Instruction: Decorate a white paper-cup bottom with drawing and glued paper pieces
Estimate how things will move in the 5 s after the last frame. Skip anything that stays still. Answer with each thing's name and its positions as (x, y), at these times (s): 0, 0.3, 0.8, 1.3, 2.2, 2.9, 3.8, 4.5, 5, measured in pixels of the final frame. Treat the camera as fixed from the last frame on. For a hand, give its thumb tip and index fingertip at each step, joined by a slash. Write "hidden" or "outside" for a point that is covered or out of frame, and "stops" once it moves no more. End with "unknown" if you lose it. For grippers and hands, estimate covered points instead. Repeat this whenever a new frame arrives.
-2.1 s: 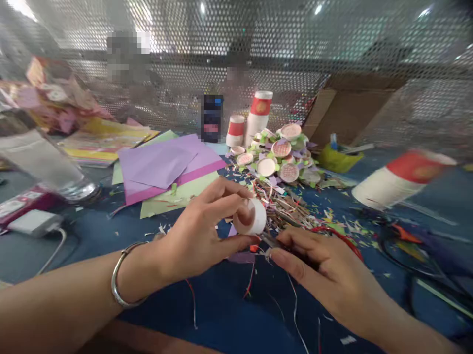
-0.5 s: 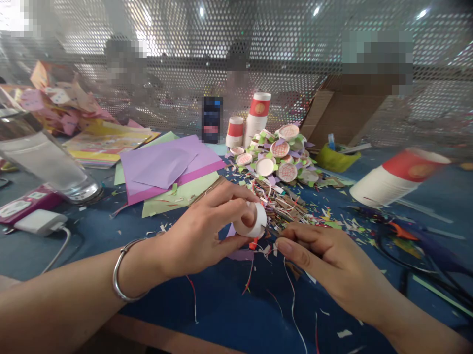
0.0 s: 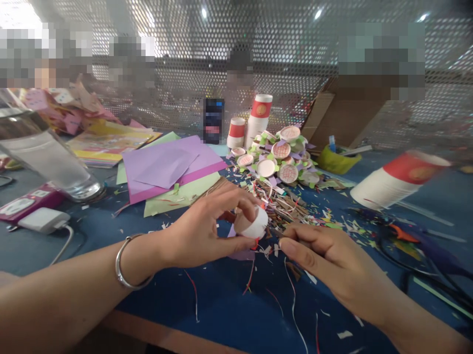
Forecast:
white paper-cup bottom: (252, 222) (248, 224) (251, 249) (252, 265) (253, 260) (257, 266) (241, 230) stops
small dark thread snips: (285, 236) (304, 237) (291, 249) (290, 253) (292, 239) (293, 239) (289, 242) (288, 247) (284, 248)
left hand: (254, 242)/(249, 225) (266, 233)/(255, 222) (274, 261)/(262, 259) (272, 266)/(262, 276) (279, 270)/(262, 266) (285, 280)/(267, 270) (266, 233)/(255, 228) (247, 233)/(242, 238) (254, 241)/(244, 242)
right hand: (279, 240)/(295, 266) (274, 240)/(284, 242) (267, 247)/(272, 256) (258, 261)/(272, 268) (267, 258)/(276, 263) (277, 258)/(277, 257) (273, 247)/(276, 251) (267, 249)/(279, 266) (266, 250)/(291, 272)

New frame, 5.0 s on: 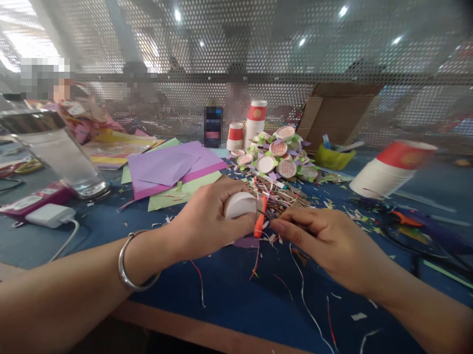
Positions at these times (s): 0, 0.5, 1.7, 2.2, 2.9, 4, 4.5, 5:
white paper-cup bottom: (242, 206) (242, 215) (257, 234) (255, 240) (248, 247) (247, 234) (252, 233) (248, 215)
small dark thread snips: (287, 221) (288, 223) (290, 225) (291, 230) (288, 234) (290, 212) (290, 221) (291, 217)
left hand: (257, 217)/(248, 219) (274, 221)/(254, 226) (285, 231)/(265, 237) (280, 244)/(262, 243) (282, 254)/(257, 249) (281, 239)/(266, 246) (284, 245)/(265, 239) (267, 205)/(257, 219)
right hand: (269, 222)/(296, 247) (274, 224)/(292, 246) (273, 224)/(285, 243) (272, 234)/(287, 249) (269, 237)/(282, 255) (277, 215)/(287, 237) (264, 232)/(273, 234) (274, 224)/(284, 239)

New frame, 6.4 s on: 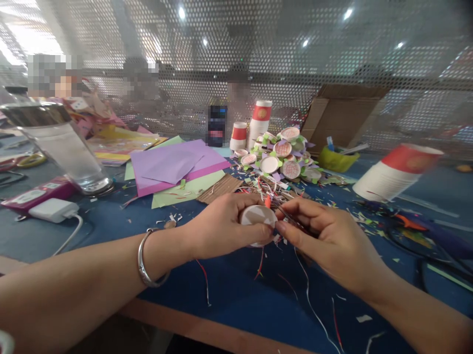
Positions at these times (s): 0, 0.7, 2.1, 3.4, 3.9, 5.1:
white paper-cup bottom: (258, 223) (258, 225) (257, 216) (262, 231) (267, 222) (258, 201)
small dark thread snips: (293, 220) (294, 224) (306, 207) (295, 221) (299, 215) (299, 221)
left hand: (273, 233)/(271, 229) (273, 238)/(271, 232) (281, 217)/(272, 222) (275, 247)/(271, 241) (301, 250)/(276, 217) (259, 221)/(270, 190)
right hand: (275, 224)/(274, 222) (274, 229)/(276, 232) (292, 219)/(293, 229) (275, 220)/(276, 225) (279, 216)/(282, 223) (279, 223)/(290, 245)

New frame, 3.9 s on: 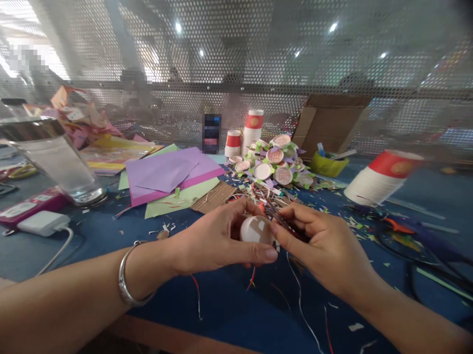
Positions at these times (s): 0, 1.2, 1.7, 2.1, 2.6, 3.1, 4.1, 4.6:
white paper-cup bottom: (256, 232) (248, 211) (248, 213) (247, 215) (247, 220) (251, 222) (250, 219) (249, 217)
small dark thread snips: (287, 224) (286, 230) (286, 232) (285, 233) (285, 233) (289, 233) (285, 236) (286, 236)
left hand: (286, 260)/(266, 226) (249, 230)/(259, 200) (244, 228)/(261, 204) (248, 234)/(260, 203) (251, 244)/(258, 208) (261, 249)/(261, 210) (256, 241)/(260, 209) (251, 235)/(264, 208)
right hand: (267, 226)/(271, 232) (265, 233)/(279, 255) (267, 230)/(289, 259) (267, 232)/(292, 261) (265, 231)/(288, 259) (269, 231)/(298, 259) (267, 234)/(289, 261) (267, 234)/(295, 262)

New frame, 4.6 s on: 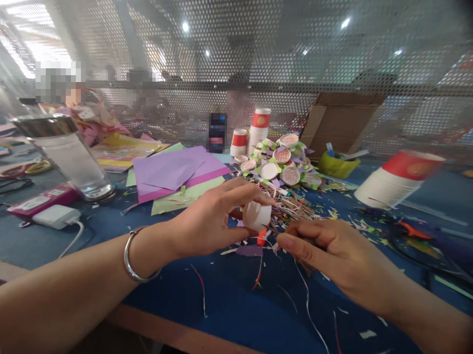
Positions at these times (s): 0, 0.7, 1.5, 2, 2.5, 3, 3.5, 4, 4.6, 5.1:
white paper-cup bottom: (256, 215) (257, 210) (255, 214) (256, 214) (258, 216) (256, 211) (254, 211) (259, 225) (259, 218) (256, 214)
left hand: (258, 234)/(272, 207) (270, 234)/(260, 198) (270, 237)/(258, 204) (269, 239)/(261, 202) (271, 244)/(264, 203) (254, 231)/(265, 202) (264, 235)/(261, 205) (269, 255)/(263, 216) (273, 248)/(265, 207) (267, 241)/(265, 203)
right hand: (275, 233)/(304, 262) (275, 232)/(300, 260) (274, 237)/(298, 262) (272, 238)/(301, 265) (273, 238)/(296, 266) (270, 237)/(293, 263) (269, 237)/(296, 262) (272, 243)/(299, 272) (272, 240)/(295, 265) (271, 240)/(293, 265)

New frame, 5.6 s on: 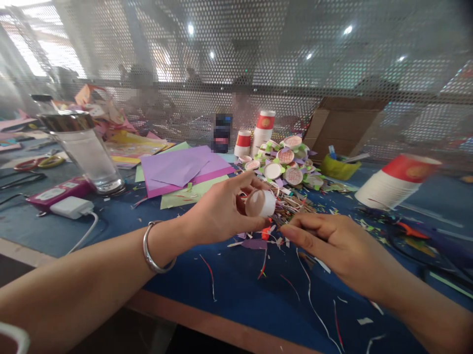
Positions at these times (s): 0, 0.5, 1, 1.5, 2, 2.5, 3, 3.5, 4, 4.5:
white paper-cup bottom: (261, 205) (263, 213) (264, 231) (266, 249) (271, 256) (265, 255) (272, 242) (266, 217) (268, 219) (271, 227)
small dark thread snips: (299, 229) (313, 220) (307, 227) (302, 237) (300, 231) (295, 240) (303, 234) (304, 224) (302, 227) (303, 230)
left hand: (274, 226)/(268, 197) (281, 221)/(270, 230) (277, 232)/(274, 235) (283, 248)/(273, 258) (290, 265)/(272, 263) (282, 261)/(277, 267) (280, 245)/(283, 255) (278, 218)/(276, 225) (275, 225)/(275, 230) (278, 232)/(279, 241)
right hand: (280, 229)/(307, 254) (285, 227)/(289, 222) (281, 226)/(281, 229) (278, 240)/(287, 252) (284, 239)/(293, 257) (276, 246)/(296, 260) (284, 241)/(304, 253) (287, 228)/(287, 232) (287, 231)/(290, 237) (289, 233)/(301, 246)

